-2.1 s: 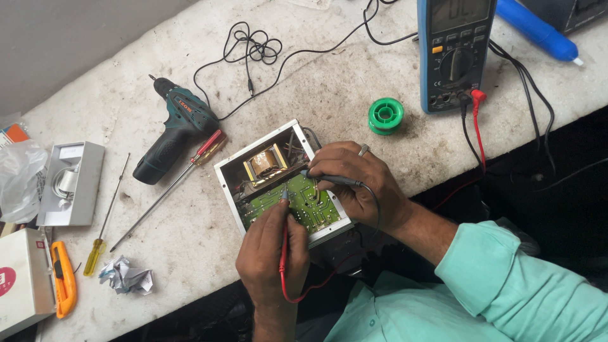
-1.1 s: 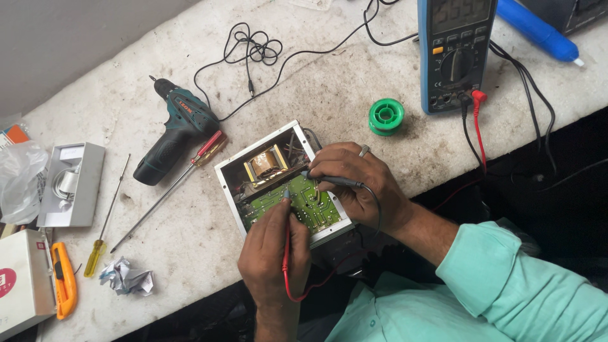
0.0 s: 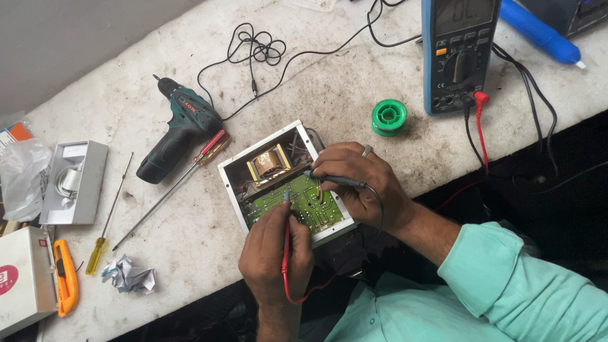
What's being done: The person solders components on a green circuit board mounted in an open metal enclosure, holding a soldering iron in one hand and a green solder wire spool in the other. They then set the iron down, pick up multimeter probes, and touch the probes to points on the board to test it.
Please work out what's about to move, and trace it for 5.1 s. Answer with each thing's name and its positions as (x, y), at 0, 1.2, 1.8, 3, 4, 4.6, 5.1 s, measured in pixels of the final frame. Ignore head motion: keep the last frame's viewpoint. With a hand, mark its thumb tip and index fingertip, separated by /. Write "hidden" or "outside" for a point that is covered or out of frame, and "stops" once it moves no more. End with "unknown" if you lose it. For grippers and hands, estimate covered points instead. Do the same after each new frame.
red multimeter probe: (287, 235) (287, 234) (285, 237) (271, 242) (216, 240) (235, 228) (235, 228)
black multimeter probe: (336, 180) (335, 180) (334, 180) (337, 180) (333, 178) (341, 175) (361, 161)
left hand: (292, 217)/(285, 203) (292, 217)/(285, 201) (289, 221)/(283, 205) (271, 224)/(268, 212) (213, 249)/(209, 221) (417, 327)/(441, 303) outside/(414, 264)
right hand: (319, 188)/(318, 173) (318, 188)/(318, 174) (318, 189)/(317, 173) (321, 188)/(318, 174) (316, 186)/(316, 174) (334, 178)/(323, 170) (351, 162)/(342, 156)

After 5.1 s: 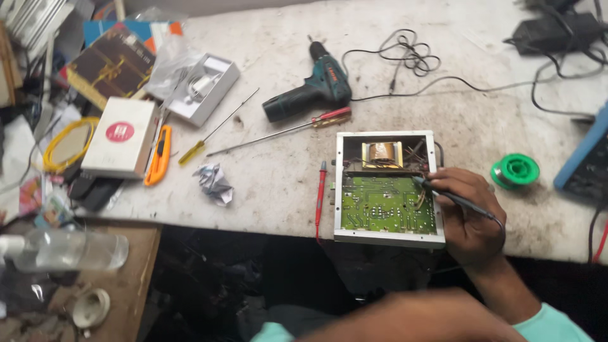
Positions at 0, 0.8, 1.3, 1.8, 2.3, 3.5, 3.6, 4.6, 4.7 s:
red multimeter probe: (321, 191) (321, 191) (321, 191) (321, 191) (294, 182) (350, 213) (347, 219) outside outside
black multimeter probe: (454, 198) (453, 196) (453, 196) (455, 198) (452, 200) (463, 212) (473, 217) (409, 308) (504, 321)
left hand: outside/(498, 307) (218, 99)/(178, 100) (214, 120)/(183, 105) (296, 202)/(292, 189) (294, 197)/(299, 179) (369, 214)/(373, 196) (368, 218)/(371, 203) (420, 334)/(439, 318) (308, 287)/(277, 263)
right hand: (441, 193)/(438, 183) (435, 190)/(436, 180) (435, 191)/(437, 181) (437, 193)/(438, 182) (433, 194)/(434, 184) (431, 208)/(439, 194) (436, 213)/(441, 197) outside/(404, 321) outside/(508, 305)

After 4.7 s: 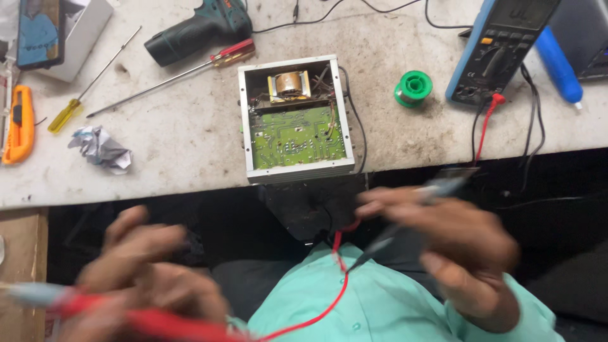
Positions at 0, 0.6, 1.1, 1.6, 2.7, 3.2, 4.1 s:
red multimeter probe: (105, 309) (219, 170) (240, 164) (241, 166) (230, 168) (232, 170) (256, 165)
black multimeter probe: (404, 220) (534, 105) (531, 98) (549, 87) (534, 87) (534, 87) (399, 145)
blue multimeter's rotary dial: (495, 63) (493, 64) (491, 70) (507, 64) (494, 67) (498, 66) (505, 53)
left hand: (200, 225)/(156, 207) (244, 162)/(237, 145) (265, 157)/(251, 139) (262, 158)/(253, 142) (250, 159)/(240, 147) (253, 160)/(243, 149) (283, 152)/(279, 126)
right hand: (451, 278)/(408, 206) (482, 83)/(511, 77) (469, 83)/(504, 76) (492, 79)/(516, 74) (484, 78)/(504, 79) (487, 77)/(503, 82) (379, 142)/(370, 116)

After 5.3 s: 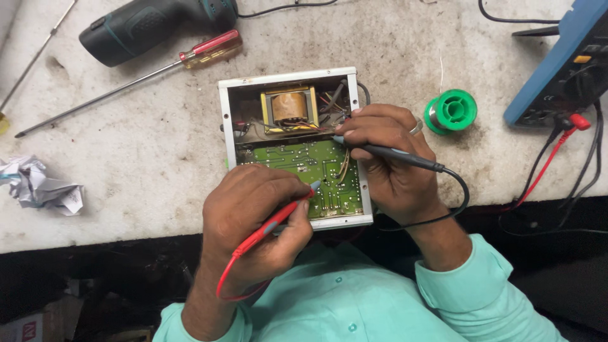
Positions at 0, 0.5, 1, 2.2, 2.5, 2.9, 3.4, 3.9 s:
red multimeter probe: (277, 219) (278, 210) (278, 209) (271, 208) (284, 203) (282, 200) (279, 199) (271, 209)
black multimeter probe: (388, 153) (388, 153) (384, 154) (377, 155) (377, 149) (375, 147) (371, 148) (380, 145)
left hand: (303, 205)/(303, 191) (301, 196)/(299, 179) (300, 191)/(298, 178) (296, 191)/(294, 178) (305, 190)/(306, 177) (304, 187)/(305, 174) (300, 187)/(300, 173) (294, 199)/(294, 193)

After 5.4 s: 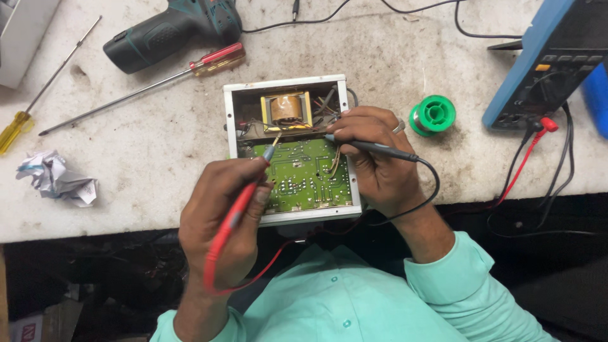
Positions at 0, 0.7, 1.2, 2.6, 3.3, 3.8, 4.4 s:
red multimeter probe: (244, 197) (223, 221) (232, 224) (226, 218) (221, 219) (227, 206) (225, 195)
left hand: (266, 189)/(259, 166) (249, 208)/(247, 202) (255, 212)/(254, 206) (250, 212)/(249, 210) (247, 209)/(246, 207) (252, 197)/(247, 195) (250, 188)/(246, 186)

